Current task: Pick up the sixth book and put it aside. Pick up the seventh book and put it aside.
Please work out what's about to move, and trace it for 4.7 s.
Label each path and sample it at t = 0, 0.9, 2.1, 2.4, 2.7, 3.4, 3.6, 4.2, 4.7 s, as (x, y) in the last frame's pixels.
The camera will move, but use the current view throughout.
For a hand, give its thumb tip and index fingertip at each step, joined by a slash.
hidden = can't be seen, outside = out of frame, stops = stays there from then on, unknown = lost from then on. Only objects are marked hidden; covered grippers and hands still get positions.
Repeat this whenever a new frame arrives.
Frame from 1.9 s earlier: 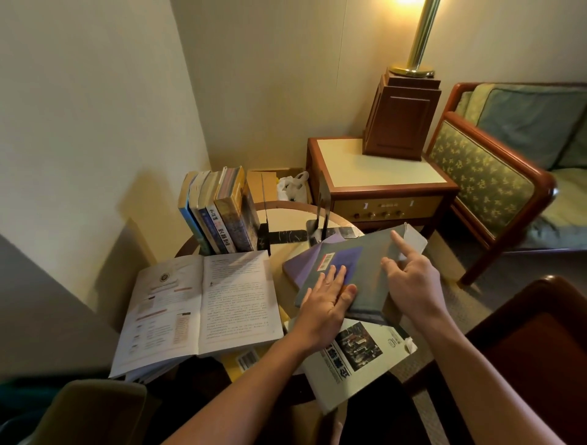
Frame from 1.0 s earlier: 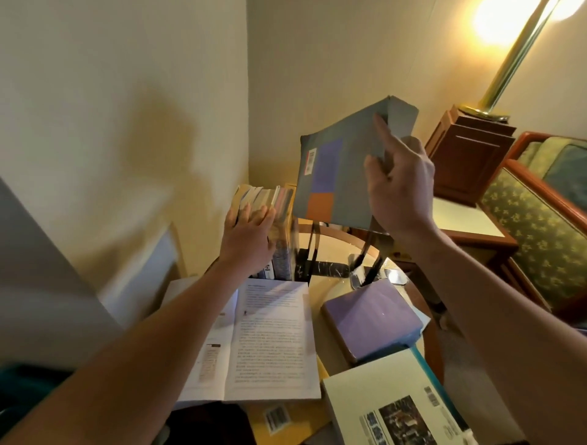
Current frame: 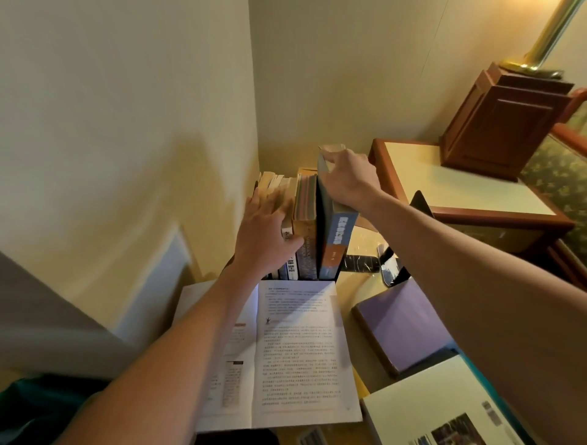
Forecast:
thick gray book with blue and orange patches: (336, 218) (327, 224) (322, 223) stops
pale green book with cover photo: (445, 417) (445, 417) (445, 417) (445, 417) (445, 417) (445, 417) (431, 431) (443, 444) (448, 442)
left hand: (302, 232)/(290, 192) (297, 237)/(296, 195) (294, 240)/(267, 199) (294, 261)/(279, 216) (309, 306)/(295, 253) outside/(407, 393) outside/(417, 387) (428, 435)/(444, 392) (445, 442)/(469, 408)
right hand: (332, 172)/(323, 152) (312, 186)/(320, 163) (296, 193)/(309, 171) (304, 218)/(313, 185) (344, 281)/(350, 234) (469, 433)/(478, 384) (471, 434)/(479, 382) (513, 427)/(495, 397) (528, 387)/(504, 356)

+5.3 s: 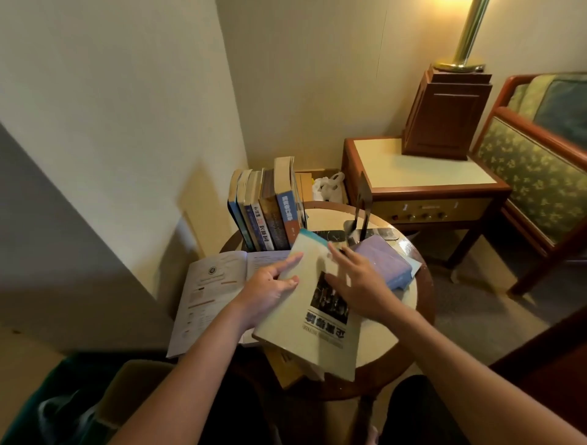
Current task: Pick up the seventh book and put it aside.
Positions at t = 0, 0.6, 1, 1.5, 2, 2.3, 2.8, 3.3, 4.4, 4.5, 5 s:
pale green book with cover photo: (316, 303) (303, 305) (309, 307) (325, 275) (356, 210) (341, 194) (318, 205) (317, 214) (304, 205) (306, 204) (309, 204)
left hand: (296, 275)/(301, 250) (292, 330)/(275, 299) (316, 322)/(290, 292) (308, 286)/(294, 267) (299, 282)/(283, 256) (300, 279)/(287, 252) (301, 279)/(286, 249) (301, 279)/(287, 250) (301, 279)/(287, 251) (301, 279)/(287, 251) (299, 290)/(290, 263)
right hand: (325, 275)/(327, 242) (338, 323)/(356, 301) (332, 323)/(348, 300) (341, 273)/(353, 244) (375, 194)/(378, 168) (350, 177)/(348, 157) (314, 177)/(302, 171) (309, 183)/(300, 176) (297, 208)/(291, 166) (299, 209)/(294, 166) (314, 231)/(329, 181)

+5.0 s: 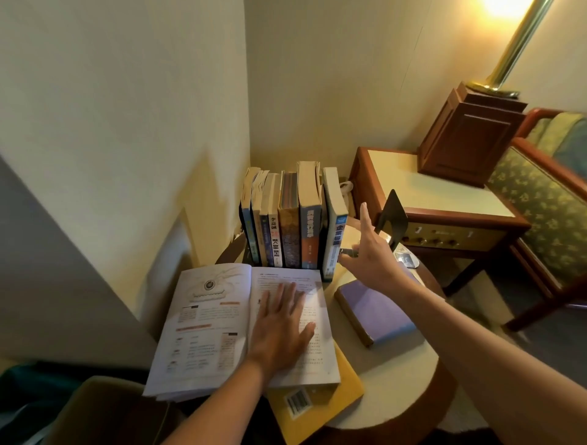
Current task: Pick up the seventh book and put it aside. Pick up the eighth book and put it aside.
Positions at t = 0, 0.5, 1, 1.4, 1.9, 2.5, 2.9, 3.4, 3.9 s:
orange illustrated book with black spine: (249, 326) (249, 326) (249, 327) (250, 326) (247, 332) (283, 340) (284, 340) (285, 336) (298, 341)
left hand: (313, 322)/(302, 287) (285, 355)/(278, 314) (216, 351)/(204, 343) (204, 352)/(186, 333) (184, 366)/(189, 313) (318, 357)/(298, 289) (294, 370)/(271, 325) (279, 353)/(256, 321) (279, 358)/(268, 305)
right hand: (341, 257)/(366, 200) (324, 328)/(335, 276) (283, 365)/(297, 321) (285, 364)/(297, 319) (295, 380)/(304, 327) (331, 339)/(326, 324) (318, 345)/(321, 329) (302, 355)/(316, 324) (315, 342)/(329, 300)

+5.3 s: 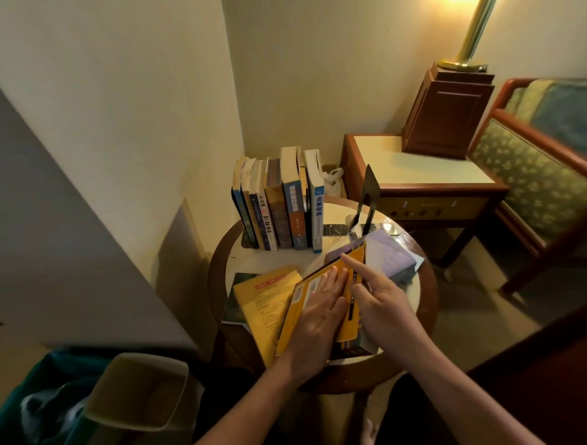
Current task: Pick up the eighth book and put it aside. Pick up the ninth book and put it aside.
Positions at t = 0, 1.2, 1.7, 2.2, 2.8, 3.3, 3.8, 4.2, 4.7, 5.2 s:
orange illustrated book with black spine: (330, 303) (343, 191) (325, 194) stops
yellow paperback with barcode: (271, 307) (271, 307) (271, 307) (271, 307) (271, 307) (280, 322) (283, 333) (295, 324) (314, 332) (356, 304)
left hand: (344, 293)/(343, 265) (298, 287)/(283, 266) (297, 284)/(283, 260) (298, 283)/(283, 259) (297, 287)/(283, 262) (283, 337)/(260, 308) (275, 339)/(270, 310) (283, 326)/(278, 287) (291, 316)/(297, 274) (340, 277)/(341, 242)
right hand: (349, 278)/(339, 248) (349, 171)/(340, 150) (315, 162)/(313, 151) (314, 172)/(317, 175) (312, 215)/(334, 174) (308, 327)/(311, 295) (298, 346)/(305, 312) (298, 341)/(307, 309) (356, 286)/(356, 276) (383, 278)/(369, 256)

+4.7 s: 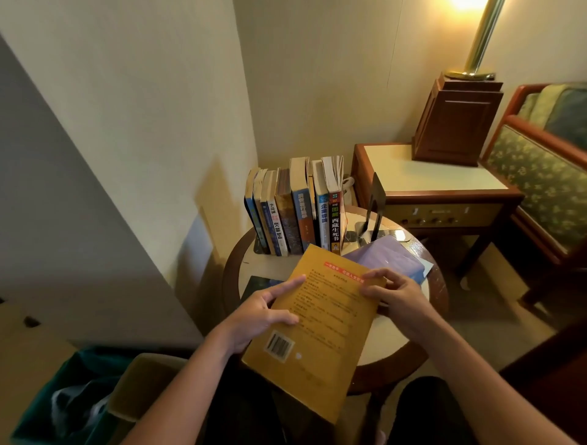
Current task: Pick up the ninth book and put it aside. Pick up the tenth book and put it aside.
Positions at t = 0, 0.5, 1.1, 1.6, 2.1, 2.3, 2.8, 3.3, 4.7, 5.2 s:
yellow paperback with barcode: (316, 326) (355, 303) (389, 210) (350, 202) (343, 205) (342, 205) (339, 204) (339, 203) stops
thick purple book: (389, 260) (389, 260) (389, 260) (389, 260) (389, 260) (389, 260) (389, 260) (389, 260) (381, 260) (371, 267)
left hand: (298, 315)/(304, 276) (345, 279)/(347, 246) (300, 293)/(287, 273) (295, 286)/(287, 269) (295, 287)/(287, 271) (295, 287)/(286, 272) (296, 288)/(287, 270) (295, 288)/(287, 271) (355, 286)/(339, 262) (350, 300)/(327, 270)
right hand: (361, 287)/(361, 279) (385, 279)/(372, 258) (413, 188)/(405, 171) (350, 181)/(340, 177) (332, 174)/(332, 164) (333, 172)/(334, 163) (335, 168)/(332, 166) (331, 172)/(332, 164) (381, 267)/(403, 250) (384, 267)/(394, 240)

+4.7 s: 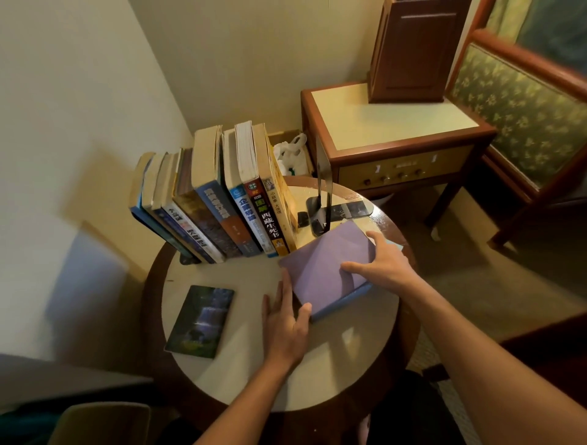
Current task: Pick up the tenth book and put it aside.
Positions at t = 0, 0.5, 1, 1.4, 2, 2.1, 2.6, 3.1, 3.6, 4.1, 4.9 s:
thick purple book: (332, 267) (320, 283) (285, 329) (285, 327) (288, 330) (287, 330) (284, 331) (283, 332) (279, 335) (295, 319) (331, 262)
left hand: (306, 299)/(283, 267) (298, 326)/(267, 284) (265, 304)/(258, 276) (256, 284)/(259, 267) (252, 278)/(262, 269) (253, 278)/(262, 270) (253, 280)/(263, 276) (249, 282)/(260, 278) (226, 290)/(243, 266) (274, 337)/(286, 321) (282, 330)/(271, 295)
right hand: (336, 265)/(364, 232) (339, 273)/(348, 232) (266, 320)/(270, 273) (261, 287)/(275, 238) (260, 274)/(260, 249) (259, 274)/(262, 247) (270, 288)/(278, 256) (268, 284)/(273, 254) (256, 304)/(263, 260) (244, 341)/(240, 300) (331, 247)/(319, 215)

